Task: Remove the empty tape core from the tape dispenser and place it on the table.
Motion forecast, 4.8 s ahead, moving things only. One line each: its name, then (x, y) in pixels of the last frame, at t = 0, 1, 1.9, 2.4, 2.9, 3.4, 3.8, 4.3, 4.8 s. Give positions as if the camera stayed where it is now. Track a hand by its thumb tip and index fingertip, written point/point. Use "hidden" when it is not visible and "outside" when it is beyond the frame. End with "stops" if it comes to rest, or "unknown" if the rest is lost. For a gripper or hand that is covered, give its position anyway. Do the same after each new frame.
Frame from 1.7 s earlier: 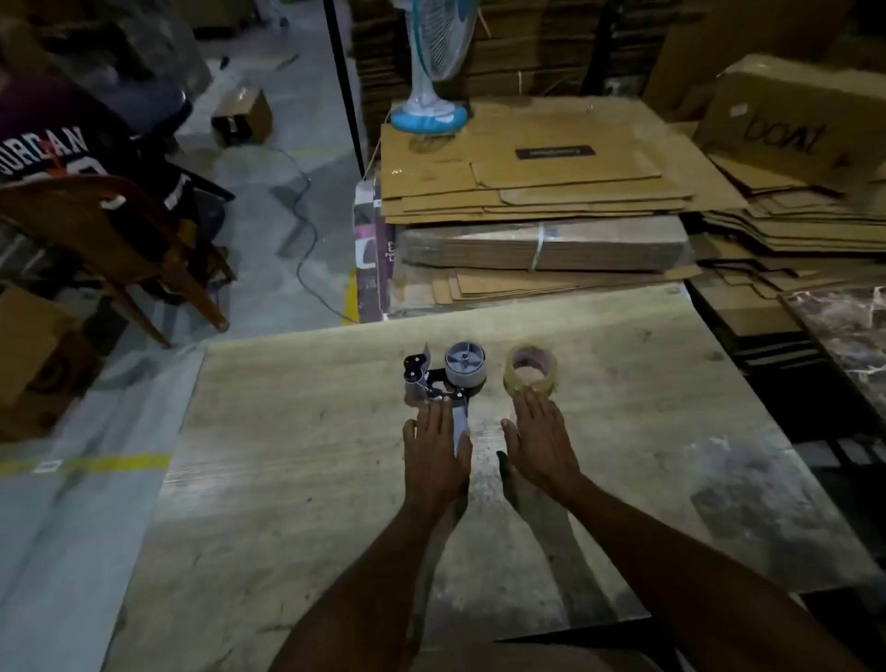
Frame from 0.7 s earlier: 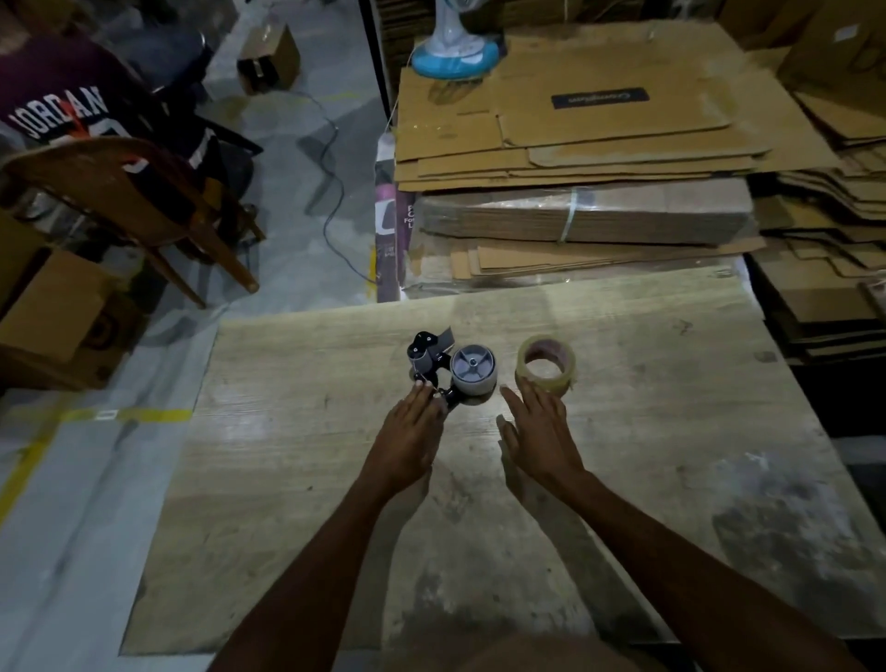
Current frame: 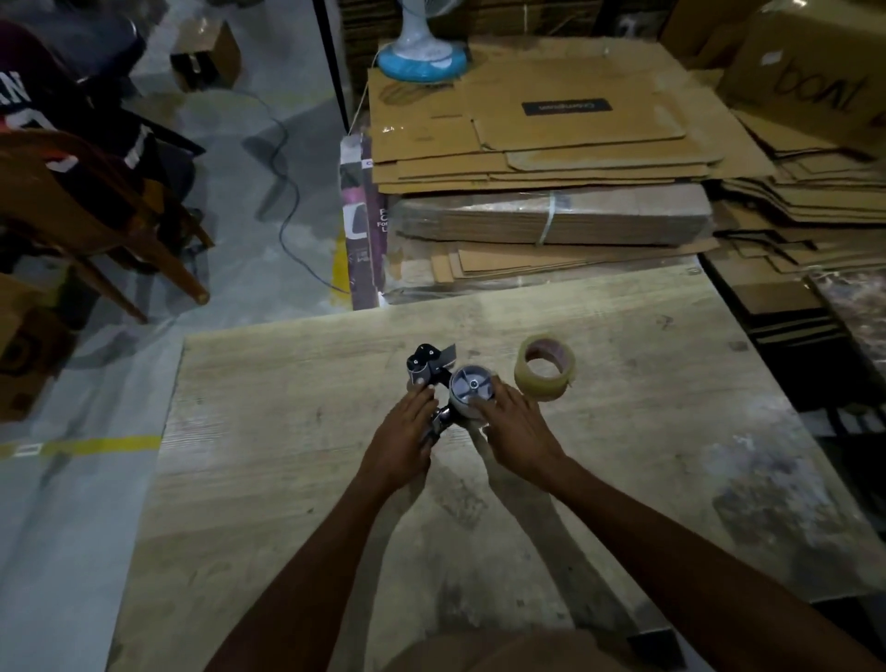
handheld tape dispenser: (444, 391) (457, 413) (470, 419) (472, 421) (476, 418) stops
empty white and red tape core: (472, 392) (488, 426) (493, 415) (489, 415) (492, 416) (490, 420) (508, 383) (542, 377) (590, 391)
left hand: (435, 442)/(433, 403) (457, 430)/(434, 377) (479, 472)/(469, 370) (481, 457)/(461, 371) (479, 448)/(460, 370) (487, 456)/(460, 371) (486, 451)/(460, 371) (489, 441)/(464, 369) (483, 454)/(455, 389)
right hand: (490, 434)/(471, 397) (475, 449)/(486, 418) (476, 437)/(499, 380) (473, 434)/(494, 392) (479, 438)/(497, 405) (483, 445)/(484, 406) (509, 413)/(503, 355) (534, 386)/(553, 358) (590, 387)/(593, 382)

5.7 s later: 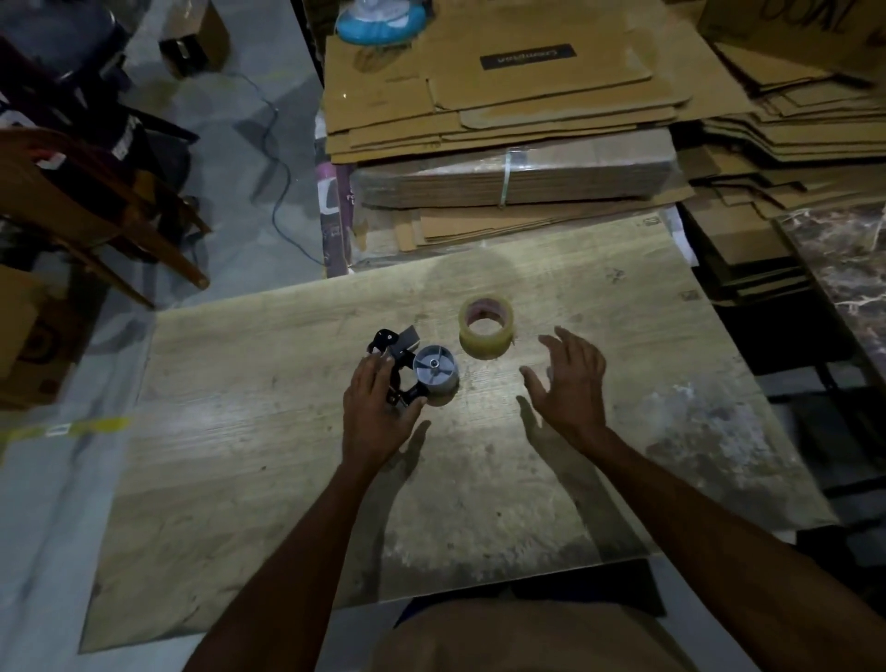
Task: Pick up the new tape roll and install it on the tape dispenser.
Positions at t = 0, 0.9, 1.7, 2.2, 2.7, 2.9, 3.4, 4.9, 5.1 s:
handheld tape dispenser: (413, 376) (379, 361) (321, 372) stops
yellowish clear tape roll: (486, 326) (468, 315) (432, 314) (434, 306) (436, 319) (440, 325) (444, 330) (453, 321) (453, 326)
left hand: (423, 403)/(389, 362) (412, 366)/(399, 343) (418, 326)/(424, 320) (405, 314)/(412, 307) (418, 330)/(422, 319) (422, 316)/(426, 315) (414, 324)/(421, 316) (421, 321)/(420, 304) (411, 320)/(416, 314)
right hand: (525, 372)/(545, 343) (449, 315)/(500, 307) (439, 294)/(439, 309) (441, 345)/(436, 334) (442, 321)/(441, 321) (434, 322)/(436, 318) (423, 359)/(456, 283) (464, 313)/(457, 318) (461, 316)/(459, 322)

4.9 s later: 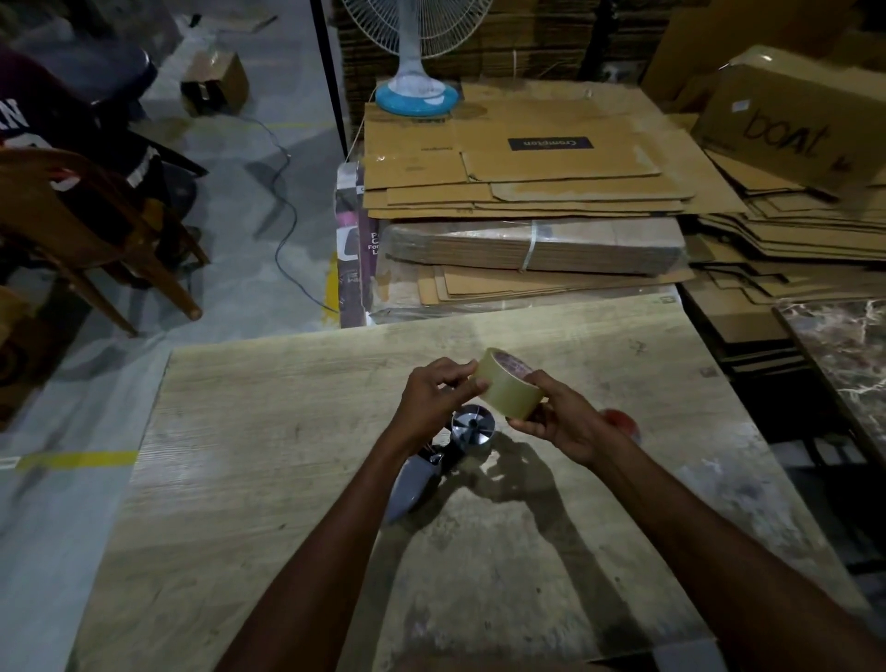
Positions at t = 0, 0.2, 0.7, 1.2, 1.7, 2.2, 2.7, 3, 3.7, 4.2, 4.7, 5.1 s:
handheld tape dispenser: (446, 448) (446, 448) (446, 448) (446, 448) (446, 448) (446, 448) (446, 448) (446, 448) (446, 448) (412, 451) (410, 446) (411, 439)
yellowish clear tape roll: (508, 384) (506, 389) (499, 383) (496, 399) (487, 376) (497, 359) (501, 372) (494, 373) (474, 395) (476, 419) (470, 420) (468, 419)
left hand: (480, 383)/(476, 364) (467, 380)/(469, 374) (472, 372)/(460, 336) (473, 388)/(481, 360) (454, 358)/(464, 361) (449, 345)/(465, 361) (464, 370)/(466, 342) (454, 361)/(462, 352) (424, 384)/(430, 386) (430, 442)/(422, 422) (449, 451)/(411, 401) (452, 458)/(415, 400)
right hand: (521, 377)/(509, 381) (518, 381)/(511, 385) (507, 383)/(510, 351) (505, 383)/(505, 373) (507, 357)/(494, 363) (519, 347)/(504, 341) (523, 338)/(498, 387) (524, 329)/(495, 396) (465, 419)/(472, 378) (471, 449)/(485, 383) (463, 456)/(469, 391) (466, 459)/(468, 386)

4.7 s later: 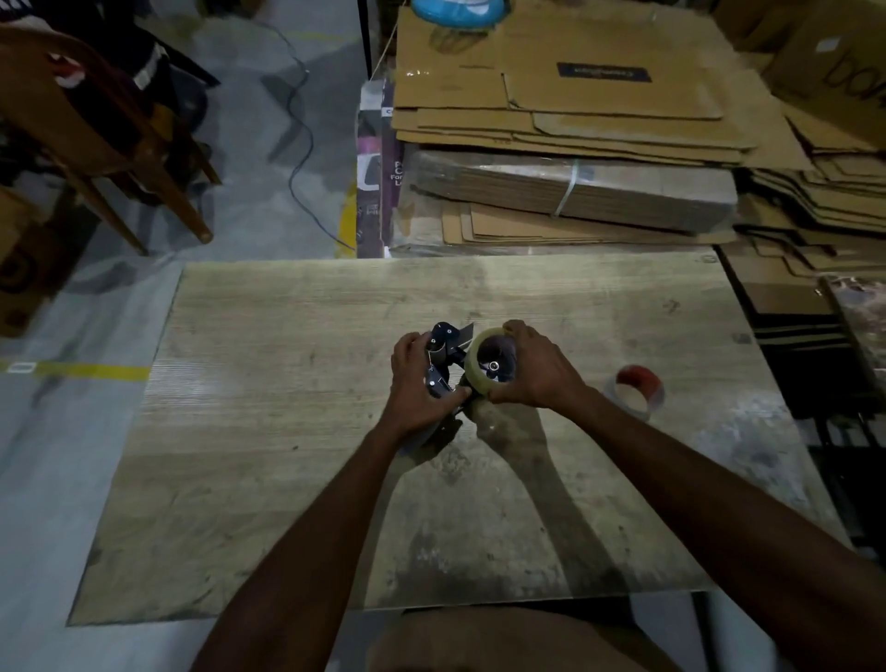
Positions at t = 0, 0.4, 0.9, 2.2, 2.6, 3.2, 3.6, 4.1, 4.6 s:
left hand: (469, 391)/(433, 338) (470, 398)/(437, 337) (468, 402)/(447, 338) (460, 379)/(455, 341) (483, 404)/(438, 332) (468, 406)/(440, 331) (466, 410)/(444, 332) (473, 399)/(438, 331) (466, 401)/(449, 330)
right hand: (483, 397)/(494, 333) (486, 401)/(493, 327) (477, 401)/(493, 336) (489, 400)/(485, 331) (476, 398)/(483, 339) (483, 410)/(481, 340) (469, 406)/(489, 341) (480, 398)/(494, 355) (485, 398)/(496, 347)

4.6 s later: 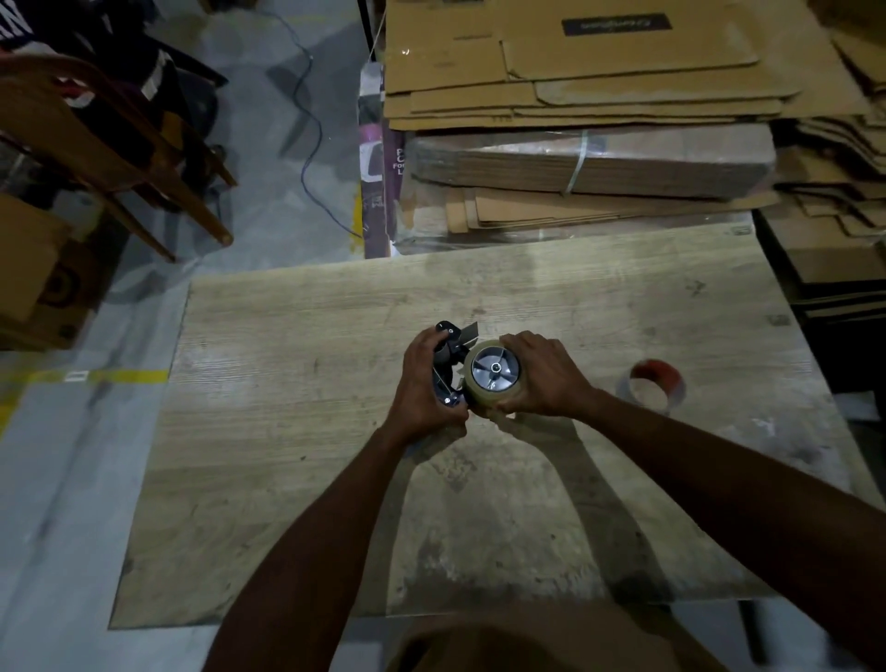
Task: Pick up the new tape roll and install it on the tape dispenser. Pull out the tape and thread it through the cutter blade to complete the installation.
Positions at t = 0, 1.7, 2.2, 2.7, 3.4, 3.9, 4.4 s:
handheld tape dispenser: (458, 370) (454, 379) (456, 375) (490, 366) (520, 331) (518, 324) (513, 309)
yellowish clear tape roll: (494, 370) (497, 368) (503, 369) (524, 349) (527, 334) (513, 320) (538, 284)
left hand: (468, 406)/(445, 334) (421, 377)/(443, 353) (432, 368)/(437, 346) (471, 357)/(463, 351) (481, 311)/(486, 288) (479, 322)/(519, 293) (480, 300)/(488, 295)
right hand: (487, 403)/(499, 347) (478, 397)/(489, 372) (442, 405)/(438, 419) (483, 384)/(513, 388) (539, 333)/(548, 350) (521, 328)/(530, 346) (520, 328)/(543, 315)

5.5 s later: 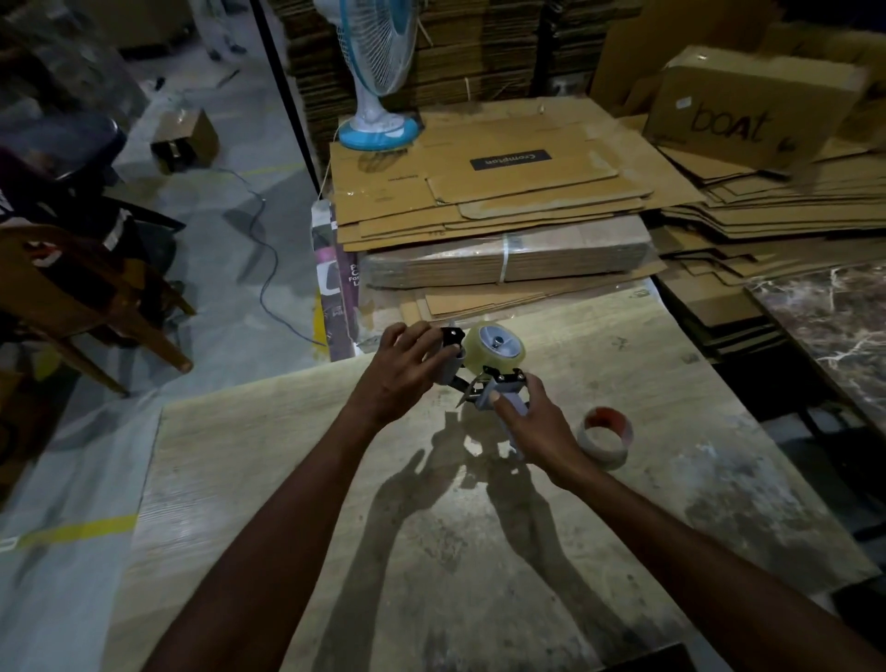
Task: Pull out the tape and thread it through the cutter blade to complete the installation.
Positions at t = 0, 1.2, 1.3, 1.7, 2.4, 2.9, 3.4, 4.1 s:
handheld tape dispenser: (476, 373) (455, 346) (456, 347) (445, 347) (439, 361) (439, 358) (442, 357) (447, 362)
yellowish clear tape roll: (493, 349) (490, 326) (492, 329) (476, 325) (472, 352) (467, 354) (472, 356) (449, 370)
left hand: (431, 365)/(450, 341) (466, 350)/(458, 378) (468, 344)/(459, 377) (468, 351)/(459, 373) (463, 383)/(444, 388) (460, 383)/(444, 384) (460, 384)/(442, 389) (451, 398)/(427, 379)
right hand: (492, 391)/(517, 368) (468, 378)/(481, 354) (468, 384)/(480, 359) (465, 387)/(468, 356) (466, 373)/(472, 355) (471, 362)/(473, 364) (470, 354)/(471, 360) (455, 361)/(453, 358)

